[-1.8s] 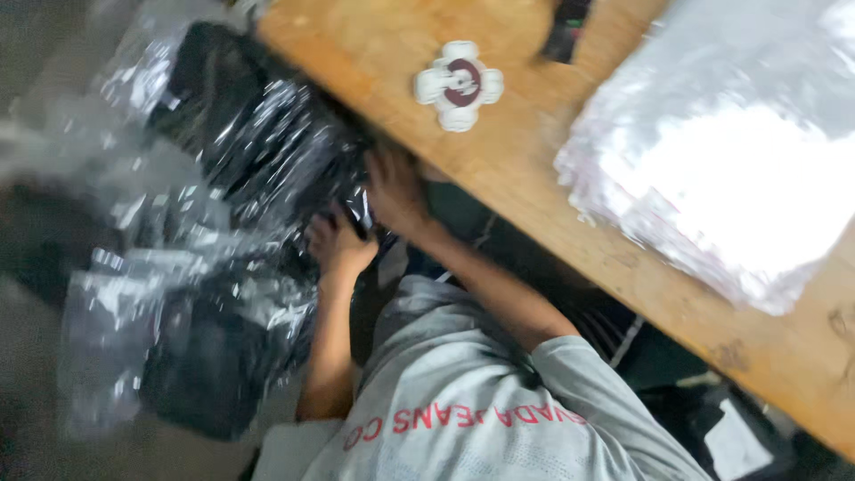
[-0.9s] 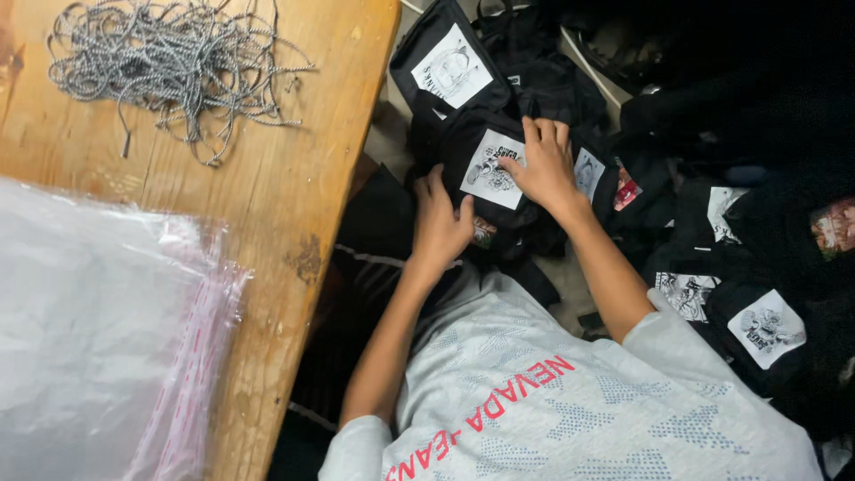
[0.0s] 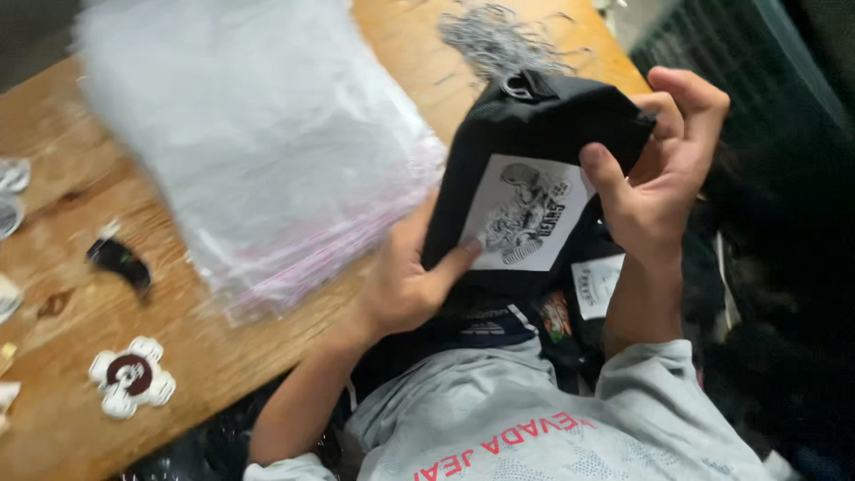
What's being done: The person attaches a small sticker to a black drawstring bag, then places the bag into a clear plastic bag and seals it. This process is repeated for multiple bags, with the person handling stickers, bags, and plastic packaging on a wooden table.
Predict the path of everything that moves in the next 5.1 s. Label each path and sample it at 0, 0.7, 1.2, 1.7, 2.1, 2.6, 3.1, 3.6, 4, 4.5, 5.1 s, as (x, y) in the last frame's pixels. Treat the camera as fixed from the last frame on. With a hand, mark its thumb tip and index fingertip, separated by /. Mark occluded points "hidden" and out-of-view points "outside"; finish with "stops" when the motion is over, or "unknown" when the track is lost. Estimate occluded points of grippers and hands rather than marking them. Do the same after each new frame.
black pouch with Gear 5 cartoon patch: (528, 207) (291, 151) stops
skull and crossbones hang tag: (131, 375) (131, 375) (131, 375) (131, 375) (123, 377) (102, 307) (249, 132) (254, 156) (268, 162) (276, 152) (321, 145)
black-and-white string: hidden (457, 42) (452, 50) (225, 236) (192, 273) (249, 211) (323, 131) (264, 144) (272, 148) (276, 133) (314, 114)
left hand: (476, 243)/(478, 192) (313, 210)/(311, 197) (314, 221)/(312, 203) (219, 358)/(232, 352) (212, 375)/(225, 373) (168, 346)/(166, 350) (245, 149)/(255, 132) (248, 166)/(249, 134) (266, 172)/(268, 146) (263, 172)/(276, 143) (295, 220)/(302, 205)
right hand: (592, 147)/(660, 81) (450, 48)/(438, 40) (436, 47)/(441, 51) (210, 246)/(208, 255) (149, 390)/(126, 347) (104, 292)/(120, 281) (304, 78)/(297, 76) (287, 145)/(278, 141) (288, 143)/(274, 134) (290, 125)/(279, 130) (318, 115)/(327, 116)

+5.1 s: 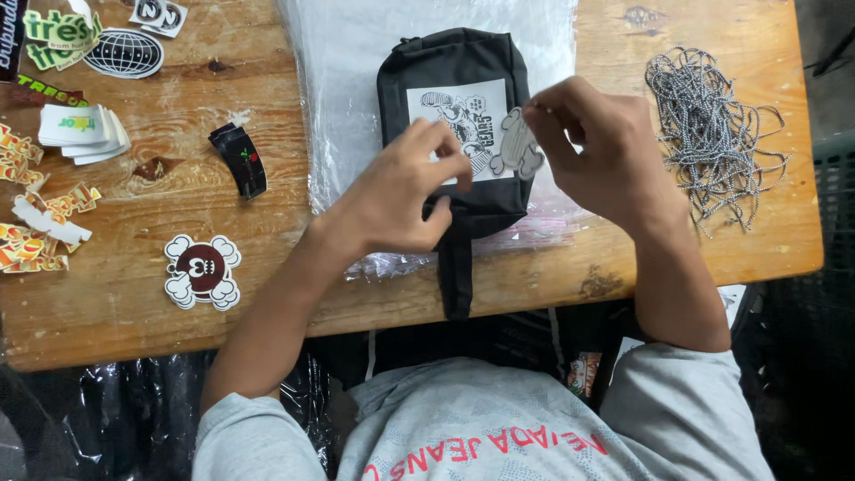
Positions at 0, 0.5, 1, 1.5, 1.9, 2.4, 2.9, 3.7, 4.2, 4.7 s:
skull and crossbones hang tag: (518, 144) (520, 263) (491, 243) (482, 233) (482, 232) (475, 217) (471, 235) (469, 238) (473, 226) (478, 222)
black-and-white string: (526, 110) (516, 140) (507, 167) (499, 190) (488, 183) (473, 174) (465, 170) (453, 176) (471, 180) (469, 171)
left hand: (443, 200)/(458, 189) (452, 228)/(467, 207) (450, 172)/(461, 180) (446, 184)/(451, 194) (446, 182)/(446, 191) (435, 138)/(435, 152) (451, 147)/(451, 159) (448, 161)/(452, 170) (442, 181)/(459, 167) (457, 163)/(466, 160)
right hand: (529, 113)/(540, 118) (495, 216)/(499, 221) (483, 196)/(482, 189) (468, 193)/(475, 184) (469, 189)/(468, 180) (496, 140)/(493, 135) (479, 154)/(488, 138) (475, 260)/(482, 266) (468, 157)/(466, 148) (471, 152)/(468, 140)

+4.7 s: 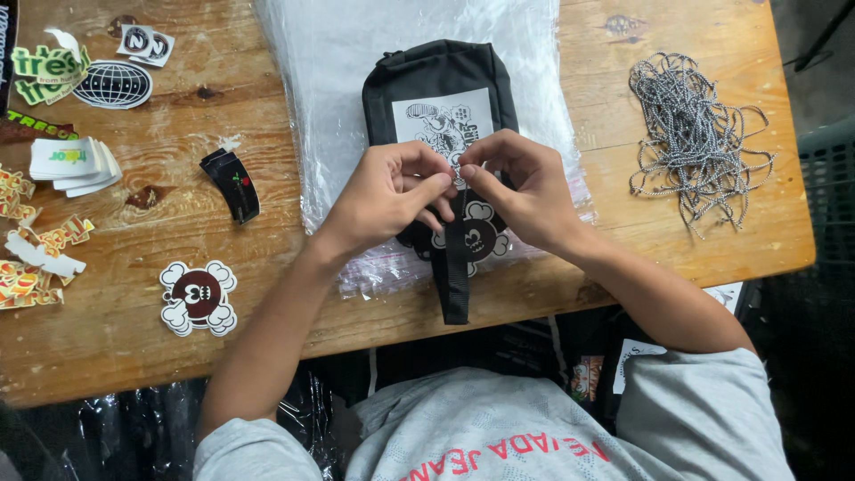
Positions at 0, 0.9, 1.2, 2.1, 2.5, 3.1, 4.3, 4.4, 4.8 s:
right hand: (462, 168)/(459, 157) (460, 199)/(458, 197) (462, 179)/(461, 179) (468, 179)/(465, 187) (464, 180)/(460, 176) (462, 192)/(465, 202) (467, 180)/(462, 183) stops

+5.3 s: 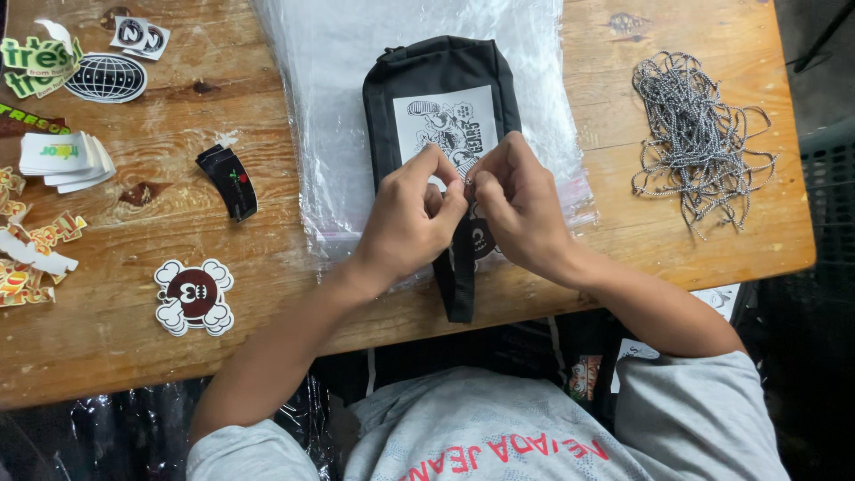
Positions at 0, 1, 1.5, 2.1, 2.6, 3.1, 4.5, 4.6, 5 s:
black pouch with Gear 5 cartoon patch: (444, 138) (444, 138) (440, 143) (450, 134) (557, 201) (559, 269) (461, 88) (465, 73) (463, 61)
skull and crossbones hang tag: (478, 238) (489, 222) (444, 176) (466, 166) (575, 230) (586, 293) (467, 115) (471, 99) (467, 77)
black-and-white string: (469, 194) (450, 192) (429, 227) (463, 227) (585, 291) (620, 348) (466, 136) (461, 130) (463, 107)
clear plastic bag: hidden (418, 130) (418, 130) (418, 130) (418, 130) (428, 130) (459, 156) (461, 156) (447, 130)
left hand: (456, 182)/(460, 189) (429, 176)/(428, 174) (392, 133)/(357, 126) (476, 154)/(432, 126) (425, 191)/(418, 183) (409, 187)/(405, 189) (491, 236)/(493, 250) (481, 247)/(487, 265) (436, 265)/(424, 223)
right hand: (486, 176)/(482, 179) (479, 204)/(463, 194) (469, 138)/(520, 134) (547, 179)/(582, 122) (634, 250)/(612, 219) (652, 295)/(626, 266) (502, 152)/(504, 153) (502, 135)/(481, 130) (527, 126)/(501, 135)

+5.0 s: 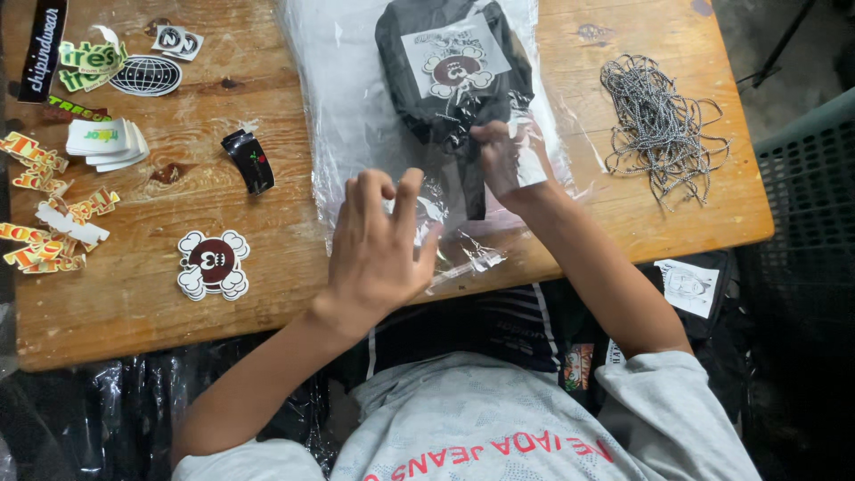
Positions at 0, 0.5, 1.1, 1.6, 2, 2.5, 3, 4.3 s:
clear plastic bag: (441, 118) (429, 117) (424, 130) (425, 122) (404, 109) (404, 109) (427, 126) (431, 125)
small black cherry sticker: (250, 162) (250, 162) (250, 162) (250, 162) (250, 162) (242, 170) (464, 166) (461, 82)
left hand: (432, 224)/(421, 179) (379, 221)/(361, 211) (446, 210)/(409, 137) (436, 224)/(369, 113) (311, 275)/(308, 250) (369, 281)/(375, 260) (438, 252)/(421, 217) (400, 263)/(403, 221)
right hand: (512, 123)/(489, 131) (474, 173)/(496, 155) (507, 176)/(515, 150) (451, 175)/(477, 88) (290, 205)/(264, 179) (261, 196)/(274, 192) (472, 181)/(463, 175) (522, 257)/(526, 217)

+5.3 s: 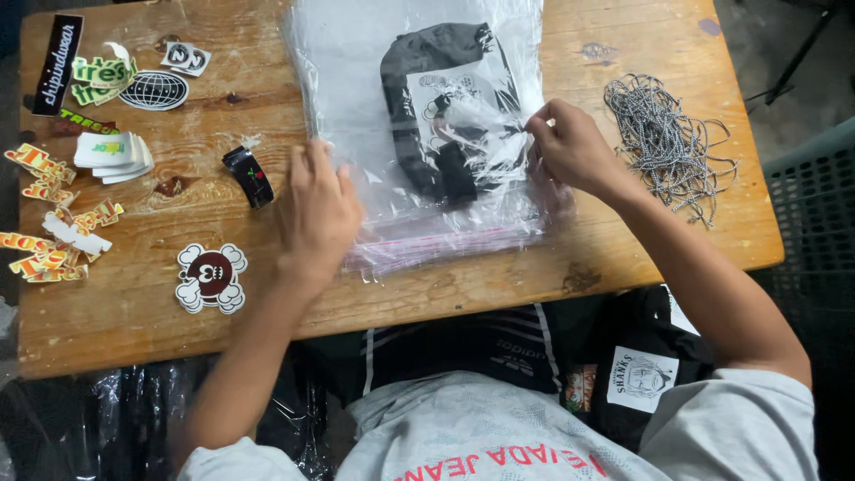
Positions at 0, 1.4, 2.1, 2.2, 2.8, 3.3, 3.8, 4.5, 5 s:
black pouch with Gear 5 cartoon patch: (452, 110) (246, 403) (227, 423) (230, 415) (324, 299) (325, 287) hidden hidden hidden
black pouch with Shanks portrait patch: (641, 378) (641, 378) (641, 378) (641, 378) (641, 378) (641, 378) (641, 378) (657, 396) (692, 379)
clear plastic bag: (427, 114) (217, 405) (203, 435) (208, 426) (310, 300) (317, 283) hidden hidden hidden
left hand: (341, 173)/(330, 155) (204, 467)/(169, 470) (250, 429)/(205, 438) (249, 415)/(208, 425) (332, 311)/(311, 303) (334, 307)/(301, 290) (514, 357)/(513, 350) (675, 365)/(674, 343) (731, 339)/(742, 310)
right hand: (528, 122)/(531, 128) (267, 392)/(273, 371) (215, 372)/(210, 354) (218, 367)/(211, 347) (332, 261)/(343, 248) (365, 294)/(361, 272) (554, 358)/(544, 352) (713, 400)/(721, 407) (801, 352)/(765, 354)

